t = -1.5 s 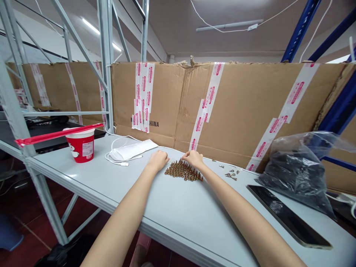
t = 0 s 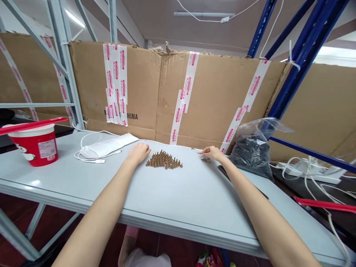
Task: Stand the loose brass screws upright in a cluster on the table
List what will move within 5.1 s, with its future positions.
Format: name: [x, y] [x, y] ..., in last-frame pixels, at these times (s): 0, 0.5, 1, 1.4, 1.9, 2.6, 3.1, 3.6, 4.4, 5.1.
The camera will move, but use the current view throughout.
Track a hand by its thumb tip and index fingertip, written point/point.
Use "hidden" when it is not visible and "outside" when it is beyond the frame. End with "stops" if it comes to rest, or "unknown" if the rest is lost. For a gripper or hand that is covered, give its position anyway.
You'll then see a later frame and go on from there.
brass screw: hidden [203, 159] [201, 153] [179, 166] [182, 161] [192, 149] stops
left hand: [151, 149]/[146, 153] [152, 149]/[148, 154] [164, 148]/[162, 148] [172, 173]/[179, 168] [181, 163]/[183, 161] [189, 152]/[190, 151] stops
right hand: [202, 155]/[201, 154] [204, 161]/[204, 159] [202, 154]/[201, 154] [181, 166]/[177, 171] [184, 163]/[182, 169] [195, 145]/[191, 155] [195, 144]/[195, 154] stops

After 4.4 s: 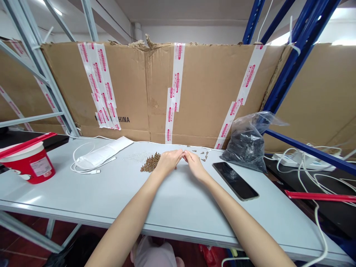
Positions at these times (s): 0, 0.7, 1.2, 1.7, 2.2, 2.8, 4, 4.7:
left hand: [183, 155]/[180, 157] [182, 156]/[181, 157] [183, 156]/[180, 158] [183, 155]/[180, 158] [182, 155]/[181, 158] [179, 157]/[181, 159] [163, 144]/[166, 141] [133, 152]/[134, 153]
right hand: [186, 151]/[186, 160] [186, 151]/[187, 160] [185, 152]/[185, 162] [185, 152]/[186, 161] [186, 152]/[186, 160] [187, 151]/[186, 160] [188, 154]/[185, 150] [183, 155]/[181, 156]

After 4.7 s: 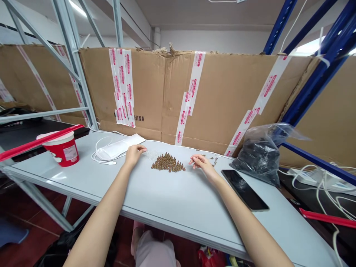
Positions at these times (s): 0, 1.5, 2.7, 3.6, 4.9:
brass screw: [192, 160] [176, 151] [162, 152] stops
left hand: [146, 149]/[146, 150] [138, 150]/[138, 151] stops
right hand: [194, 158]/[191, 159] [176, 149]/[176, 150] [163, 152]/[162, 152] stops

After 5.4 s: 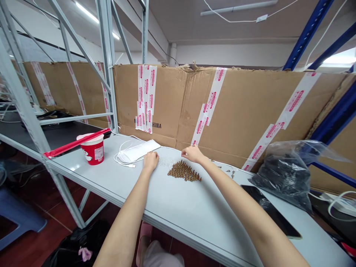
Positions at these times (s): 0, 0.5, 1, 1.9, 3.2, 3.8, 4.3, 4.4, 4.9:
brass screw: hidden [224, 176] [219, 176] [200, 177] stops
left hand: [157, 156]/[157, 157] [158, 155]/[158, 157] [165, 152]/[165, 153] [197, 179]/[198, 177] [195, 177]/[195, 178] [199, 180]/[194, 180] stops
right hand: [183, 155]/[183, 156] [227, 177]/[226, 175] [222, 175]/[220, 175] [202, 180]/[201, 175] [205, 180]/[208, 178] stops

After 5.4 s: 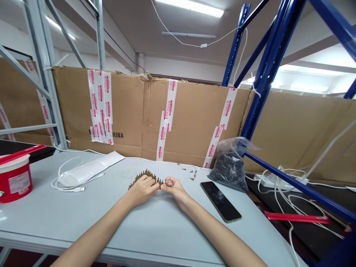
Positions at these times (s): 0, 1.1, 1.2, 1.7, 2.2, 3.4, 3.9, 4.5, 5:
left hand: [159, 189]/[155, 189] [159, 189]/[157, 188] [159, 189]/[159, 186] [158, 189]/[158, 189] [159, 190]/[156, 189] [157, 187]/[156, 188] [153, 183]/[155, 182] [135, 167]/[135, 166] [127, 171]/[126, 173]
right hand: [162, 187]/[167, 184] [161, 188]/[168, 184] [162, 187]/[168, 184] [162, 187]/[168, 184] [162, 187]/[168, 184] [162, 185]/[165, 183] [163, 186]/[159, 184] [166, 181]/[167, 180] [156, 184]/[154, 183]

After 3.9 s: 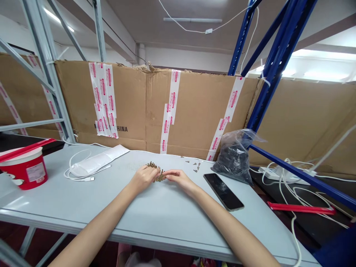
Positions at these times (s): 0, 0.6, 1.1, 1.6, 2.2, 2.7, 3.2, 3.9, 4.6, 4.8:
brass screw: [162, 174] [168, 174] [159, 175] [149, 180] [149, 177] hidden hidden hidden hidden hidden
left hand: [158, 174]/[160, 173] [140, 159]/[140, 158] [132, 163]/[132, 165] [133, 166]/[133, 167] stops
right hand: [167, 177]/[163, 175] [170, 172]/[171, 172] [160, 175]/[159, 174] [149, 180]/[149, 181] [149, 176]/[149, 177] [178, 158]/[176, 160] [187, 158]/[185, 160] [191, 160]/[189, 161] stops

